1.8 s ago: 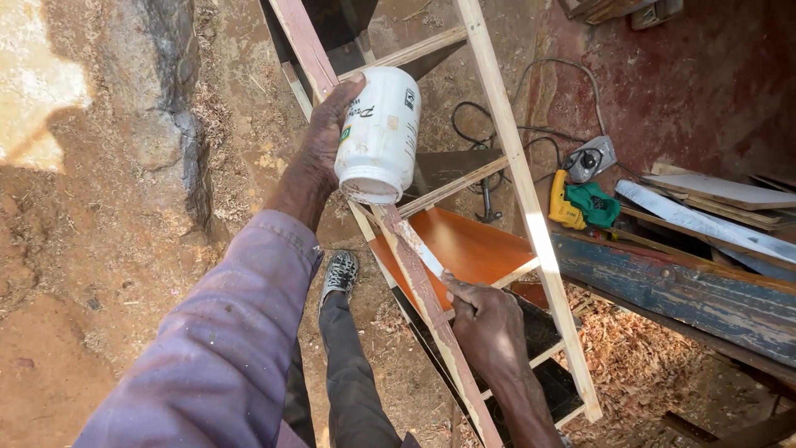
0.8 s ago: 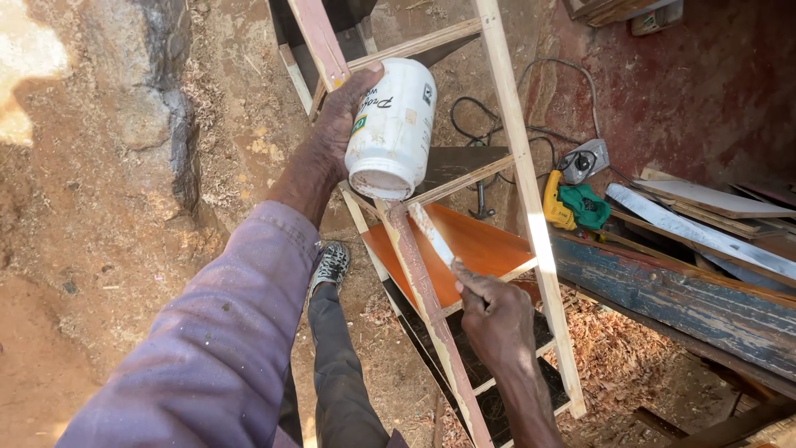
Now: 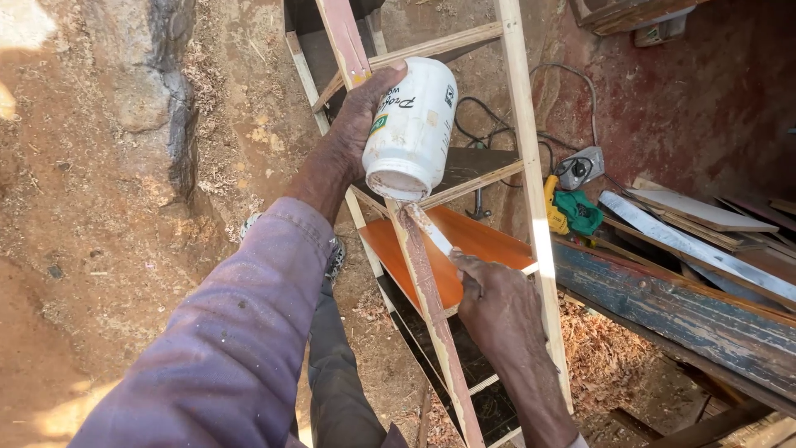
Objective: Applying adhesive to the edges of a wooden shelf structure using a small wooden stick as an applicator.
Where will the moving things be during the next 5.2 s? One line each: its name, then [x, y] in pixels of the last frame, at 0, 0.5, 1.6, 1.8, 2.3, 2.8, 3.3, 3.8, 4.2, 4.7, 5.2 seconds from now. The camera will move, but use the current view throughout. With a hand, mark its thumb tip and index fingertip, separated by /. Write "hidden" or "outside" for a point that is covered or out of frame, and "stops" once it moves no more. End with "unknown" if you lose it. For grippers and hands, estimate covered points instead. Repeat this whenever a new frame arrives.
white plastic glue jar: [412, 128] [412, 126] [409, 124] [407, 126] [407, 126] [408, 126] [407, 126] [411, 139] [415, 154] stops
thin flat applicator stick: [434, 234] [435, 244] [455, 234] [467, 232] [439, 239] [421, 243] [427, 235] [531, 220] [534, 198] [529, 201] [541, 180]
left hand: [406, 72]/[422, 80] [404, 69]/[422, 75] [398, 67]/[406, 75] [396, 68]/[409, 76] [397, 67]/[410, 74] [396, 72]/[422, 82] [399, 68]/[414, 83] [413, 83]/[422, 89] [426, 91]/[428, 111] stops
right hand: [475, 277]/[455, 257] [484, 288]/[461, 269] [491, 252]/[478, 248] [503, 263]/[487, 252] [464, 269]/[457, 249] [468, 300]/[435, 247] [470, 274]/[444, 267] [550, 252]/[538, 229] [541, 225]/[539, 199] [541, 233]/[535, 213] [562, 221]/[544, 198]

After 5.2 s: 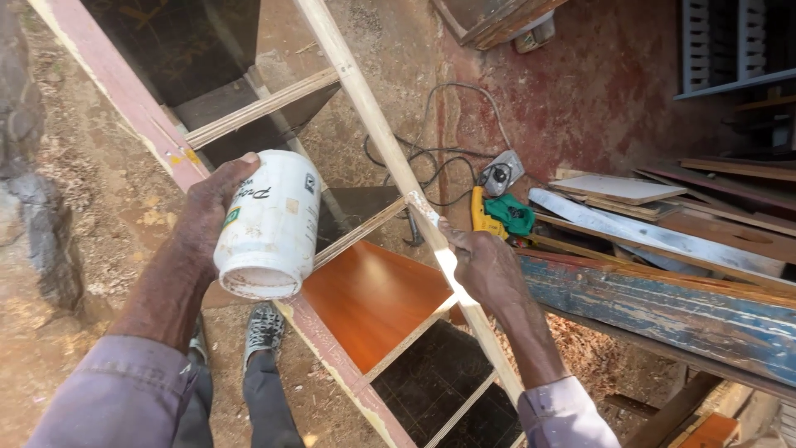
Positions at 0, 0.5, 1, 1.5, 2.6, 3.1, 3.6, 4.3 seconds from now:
white plastic glue jar: [270, 224] [271, 225] [272, 224] [272, 226] [280, 230] [286, 233] [288, 239] [289, 239]
thin flat applicator stick: [429, 214] [437, 205] [439, 205] [448, 218] [373, 108] [372, 105] [376, 95] [379, 65]
left hand: [259, 159]/[275, 174] [258, 162]/[273, 177] [261, 161]/[277, 177] [263, 157]/[286, 182] [272, 169]/[285, 194] [282, 173]/[286, 205] [275, 180]/[282, 212] [283, 181]/[284, 212]
right hand: [460, 252]/[438, 231] [470, 241]/[449, 220] [468, 235]/[449, 221] [478, 249]/[458, 230] [403, 152]/[391, 142] [388, 137]/[382, 138] [416, 138]/[391, 112] [417, 106]/[396, 92]

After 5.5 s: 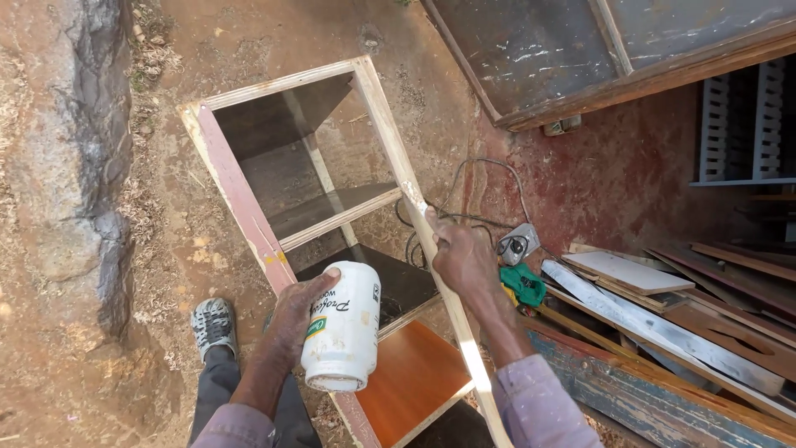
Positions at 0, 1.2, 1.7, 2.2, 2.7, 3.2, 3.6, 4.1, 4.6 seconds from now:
white plastic glue jar: [343, 326] [344, 327] [345, 327] [344, 327] [321, 365] [275, 403] [269, 408] [283, 399] [270, 401]
thin flat applicator stick: [419, 204] [424, 203] [430, 206] [428, 213] [350, 273] [290, 272] [307, 268] [290, 271] [298, 265]
left hand: [349, 274]/[346, 301] [346, 279]/[349, 300] [348, 274]/[350, 299] [349, 275]/[349, 300] [309, 309]/[332, 314] [245, 359]/[261, 348] [239, 364]/[259, 353] [251, 354]/[272, 343] [239, 359]/[263, 347]
right hand: [440, 238]/[427, 217] [444, 238]/[436, 240] [460, 249]/[447, 256] [461, 250]/[456, 247] [377, 314]/[369, 282] [321, 310]/[306, 281] [349, 306]/[325, 280] [335, 315]/[304, 281] [331, 309]/[315, 277]

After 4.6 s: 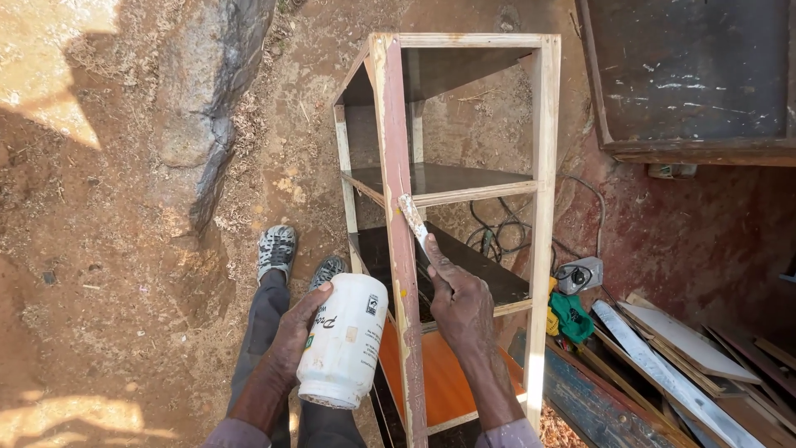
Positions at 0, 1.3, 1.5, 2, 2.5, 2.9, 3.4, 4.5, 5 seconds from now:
white plastic glue jar: [343, 340] [332, 339] [332, 344] [322, 343] [331, 341] [325, 336] [298, 262] [245, 150] [265, 150]
thin flat applicator stick: [415, 223] [430, 229] [438, 224] [448, 214] [433, 219] [414, 220] [406, 323] [228, 154] [350, 180]
left hand: [328, 291]/[346, 288] [318, 293]/[336, 291] [318, 297]/[332, 291] [307, 293]/[324, 292] [317, 292]/[343, 295] [313, 284]/[333, 287] [255, 223]/[304, 218] [226, 88]/[264, 125] [237, 89]/[281, 115]
right hand: [433, 276]/[428, 240] [461, 276]/[445, 236] [469, 274]/[458, 236] [492, 264]/[472, 228] [465, 270]/[449, 231] [454, 269]/[427, 231] [457, 366]/[432, 326] [265, 190]/[254, 197] [398, 202]/[411, 232]

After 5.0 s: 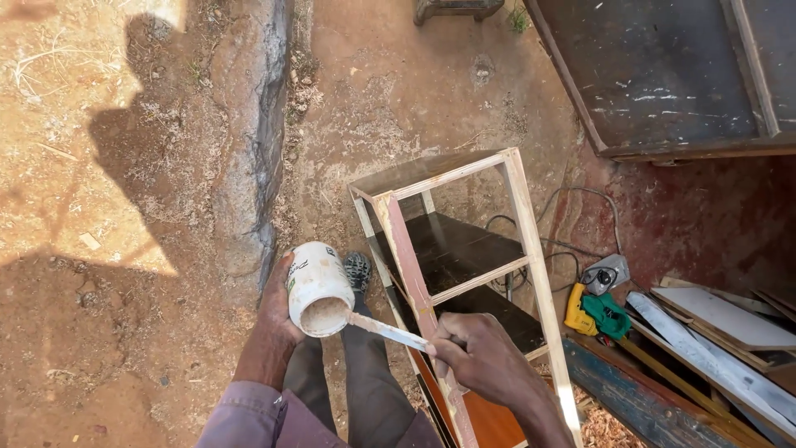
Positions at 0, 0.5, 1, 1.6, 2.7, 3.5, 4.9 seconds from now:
white plastic glue jar: [320, 289] [363, 308] [364, 318] [353, 318] [326, 324] [327, 324] [305, 316]
thin flat applicator stick: [392, 333] [422, 245] [406, 226] [414, 221] [419, 218] [427, 220] [402, 217]
left hand: [293, 255]/[324, 254] [337, 272]/[371, 274] [336, 285]/[371, 283] [323, 285]/[360, 282] [299, 292]/[326, 290] [299, 292]/[327, 289] [284, 280]/[305, 284]
right hand: [427, 341]/[441, 367] [441, 272]/[435, 254] [433, 262]/[420, 242] [436, 255]/[428, 235] [441, 255]/[434, 232] [453, 261]/[443, 235] [427, 248]/[417, 235]

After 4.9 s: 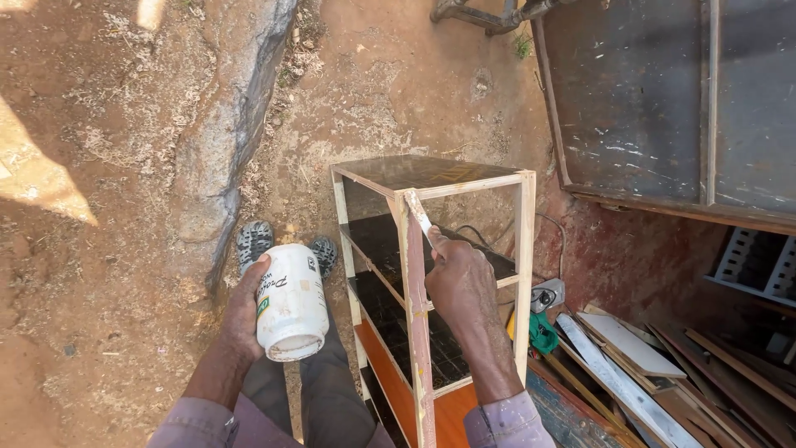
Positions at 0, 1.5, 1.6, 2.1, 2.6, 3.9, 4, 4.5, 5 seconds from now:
white plastic glue jar: [292, 302] [258, 267] [284, 260] [430, 287] [443, 276] [282, 205] [283, 191] [315, 142] [326, 176]
thin flat applicator stick: [420, 217] [414, 239] [444, 236] [483, 214] [472, 222] [490, 202] [474, 203] [469, 204] [478, 201]
left hand: [277, 260]/[294, 267] [240, 213]/[272, 228] [271, 206]/[294, 222] [449, 246]/[445, 267] [471, 239]/[455, 259] [293, 142]/[314, 185] [303, 131]/[317, 172] [346, 90]/[345, 134] [357, 126]/[355, 164]
right hand: [444, 253]/[430, 237] [428, 261]/[413, 248] [453, 277]/[437, 268] [492, 239]/[468, 251] [483, 243]/[468, 255] [489, 211]/[481, 206] [464, 221]/[472, 207] [457, 220]/[467, 211] [463, 226]/[476, 210]

